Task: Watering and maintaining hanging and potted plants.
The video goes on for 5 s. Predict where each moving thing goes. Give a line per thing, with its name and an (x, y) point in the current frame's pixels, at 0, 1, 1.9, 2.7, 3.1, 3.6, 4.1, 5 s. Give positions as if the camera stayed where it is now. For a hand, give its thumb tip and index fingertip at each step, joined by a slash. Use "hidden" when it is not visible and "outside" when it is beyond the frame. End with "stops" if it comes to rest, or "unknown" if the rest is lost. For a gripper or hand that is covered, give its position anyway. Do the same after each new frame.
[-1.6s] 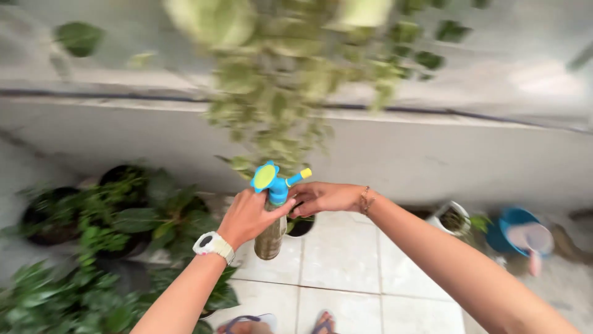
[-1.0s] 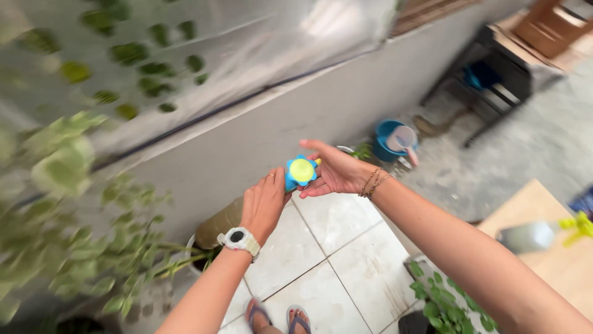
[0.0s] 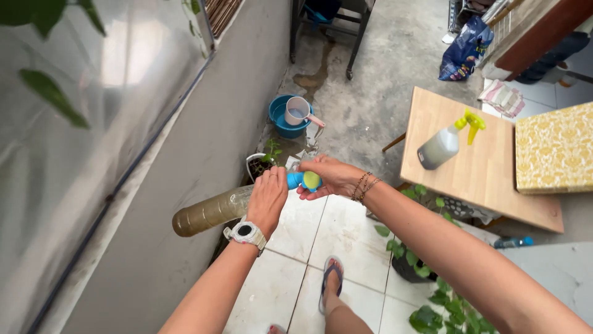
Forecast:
clear bottle: (227, 207) (323, 98) (302, 108) (292, 120) (291, 124) (291, 124) (292, 121) (291, 117)
blue and yellow sprinkler nozzle: (306, 180) outside (330, 76) (313, 114) stops
pink plastic water dipper: (298, 110) (298, 110) (298, 110) (298, 110) (298, 110) (294, 105) (297, 107) (303, 85)
left hand: (275, 189)/(281, 176) (332, 101)/(329, 92) (308, 111)/(306, 99) (297, 121)/(294, 115) (295, 119)/(293, 113) (294, 122)/(294, 116) (293, 119)/(293, 113) (295, 109)/(289, 104)
right hand: (296, 168)/(298, 178) (370, 81)/(356, 63) (323, 123)/(328, 119) (312, 148)/(309, 141) (332, 114)/(334, 115) (310, 112)/(313, 117) (307, 113)/(310, 113) (320, 98)/(323, 100)

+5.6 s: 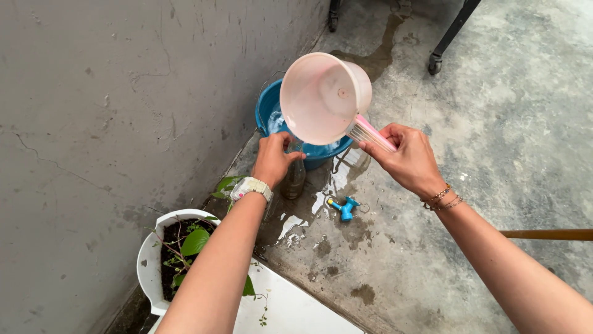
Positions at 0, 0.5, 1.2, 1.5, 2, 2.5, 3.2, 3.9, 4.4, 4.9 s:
pink plastic water dipper: (325, 97) (324, 95) (324, 91) (322, 91) (321, 92) (318, 90) stops
right hand: (363, 145)/(376, 144) (360, 143)/(376, 144) (357, 141)/(376, 142) (357, 141)/(376, 142) (356, 141)/(374, 142) (353, 141)/(375, 141) stops

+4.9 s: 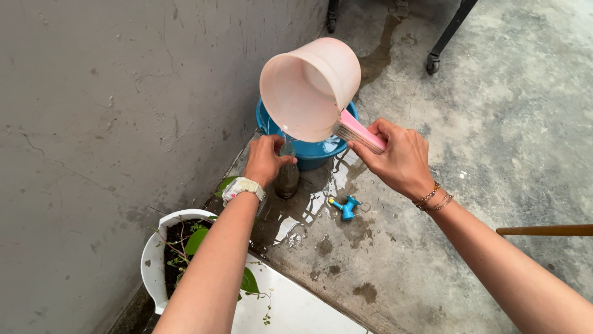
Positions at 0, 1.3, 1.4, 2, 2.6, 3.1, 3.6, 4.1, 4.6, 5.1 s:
pink plastic water dipper: (309, 89) (310, 87) (310, 86) (307, 84) (311, 109) (297, 121) (302, 95) (311, 97) (310, 108) (311, 107)
left hand: (294, 163)/(280, 146) (288, 166)/(278, 143) (289, 166)/(278, 142) (288, 168)/(277, 142) (288, 168)/(277, 145) (299, 163)/(286, 147) (276, 127)/(272, 143) (278, 127)/(275, 134) (280, 133)/(279, 136) (280, 139)/(280, 137)
right hand: (349, 146)/(369, 141) (352, 147)/(373, 140) (351, 147)/(372, 140) (349, 146)/(370, 141) (344, 150)/(352, 142) (320, 151)/(328, 151) (354, 130)/(354, 133) (368, 135)/(374, 131) (368, 144)/(377, 133) (368, 143)/(379, 132)

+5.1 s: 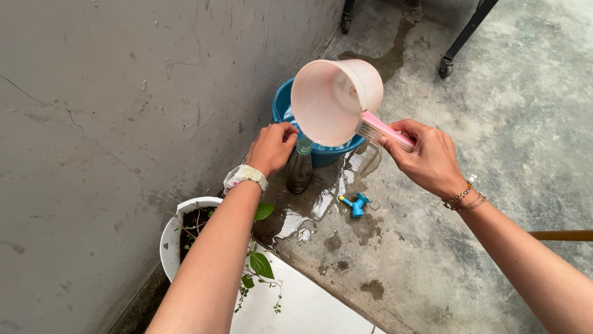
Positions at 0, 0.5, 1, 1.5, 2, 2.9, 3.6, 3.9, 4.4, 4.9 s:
blue and yellow sprinkler nozzle: (356, 204) (356, 204) (356, 204) (356, 204) (356, 204) (356, 204) (355, 118) (328, 101) (311, 129) (306, 136)
pink plastic water dipper: (336, 101) (336, 98) (336, 96) (334, 93) (331, 112) (325, 93) stops
left hand: (295, 135)/(294, 133) (293, 137)/(295, 134) (292, 138)/(295, 136) (292, 140)/(296, 137) (309, 140)/(307, 132) (337, 172)/(341, 154) (360, 129)/(342, 126) (331, 116)/(310, 105) (305, 142)/(288, 123) (308, 158)/(303, 133)
right hand: (381, 142)/(392, 132) (382, 141)/(391, 131) (381, 140)/(391, 129) (380, 139)/(389, 127) (365, 137)/(362, 145) (363, 209)/(364, 210) (361, 123)/(365, 122) (340, 110)/(346, 106) (306, 144)/(308, 131) (309, 147)/(307, 130)

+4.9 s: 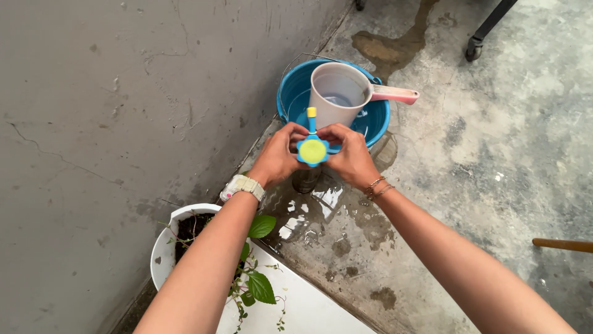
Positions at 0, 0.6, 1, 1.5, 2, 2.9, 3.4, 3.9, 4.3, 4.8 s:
clear bottle: (306, 175) (306, 175) (306, 177) (307, 180) (308, 179) (309, 181) (315, 185) (309, 181) (310, 180) hidden
blue and yellow sprinkler nozzle: (312, 145) (309, 138) (310, 140) (318, 140) (318, 146) (311, 147) (314, 149) (309, 138) (322, 126) hidden
left hand: (313, 167)/(309, 136) (314, 161)/(310, 141) (314, 167)/(310, 147) (312, 167)/(313, 143) (313, 169)/(312, 154) (310, 166)/(308, 151) (322, 171)/(311, 163) (309, 160)/(299, 154) (315, 156)/(310, 137) unknown
right hand: (316, 156)/(313, 135) (304, 157)/(317, 138) (311, 162)/(308, 141) (314, 163)/(324, 109) (313, 163)/(310, 131) (306, 154)/(323, 137) (316, 161)/(325, 145) (301, 156)/(323, 156) (310, 153)/(328, 152) unknown

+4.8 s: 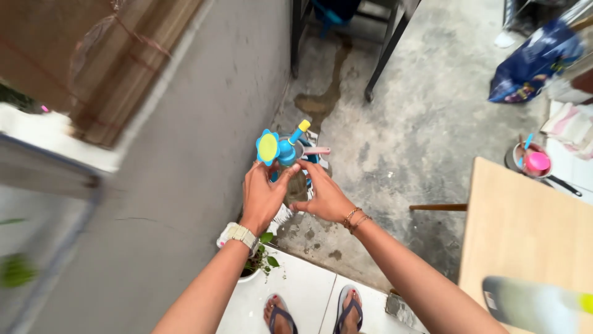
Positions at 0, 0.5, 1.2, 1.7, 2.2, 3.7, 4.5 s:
clear bottle: (296, 186) (253, 276) outside hidden hidden hidden hidden
blue and yellow sprinkler nozzle: (282, 148) (172, 177) hidden hidden hidden hidden hidden
left hand: (296, 166)/(284, 161) (201, 253)/(185, 214) unknown
right hand: (291, 210)/(298, 161) (265, 307)/(259, 224) unknown

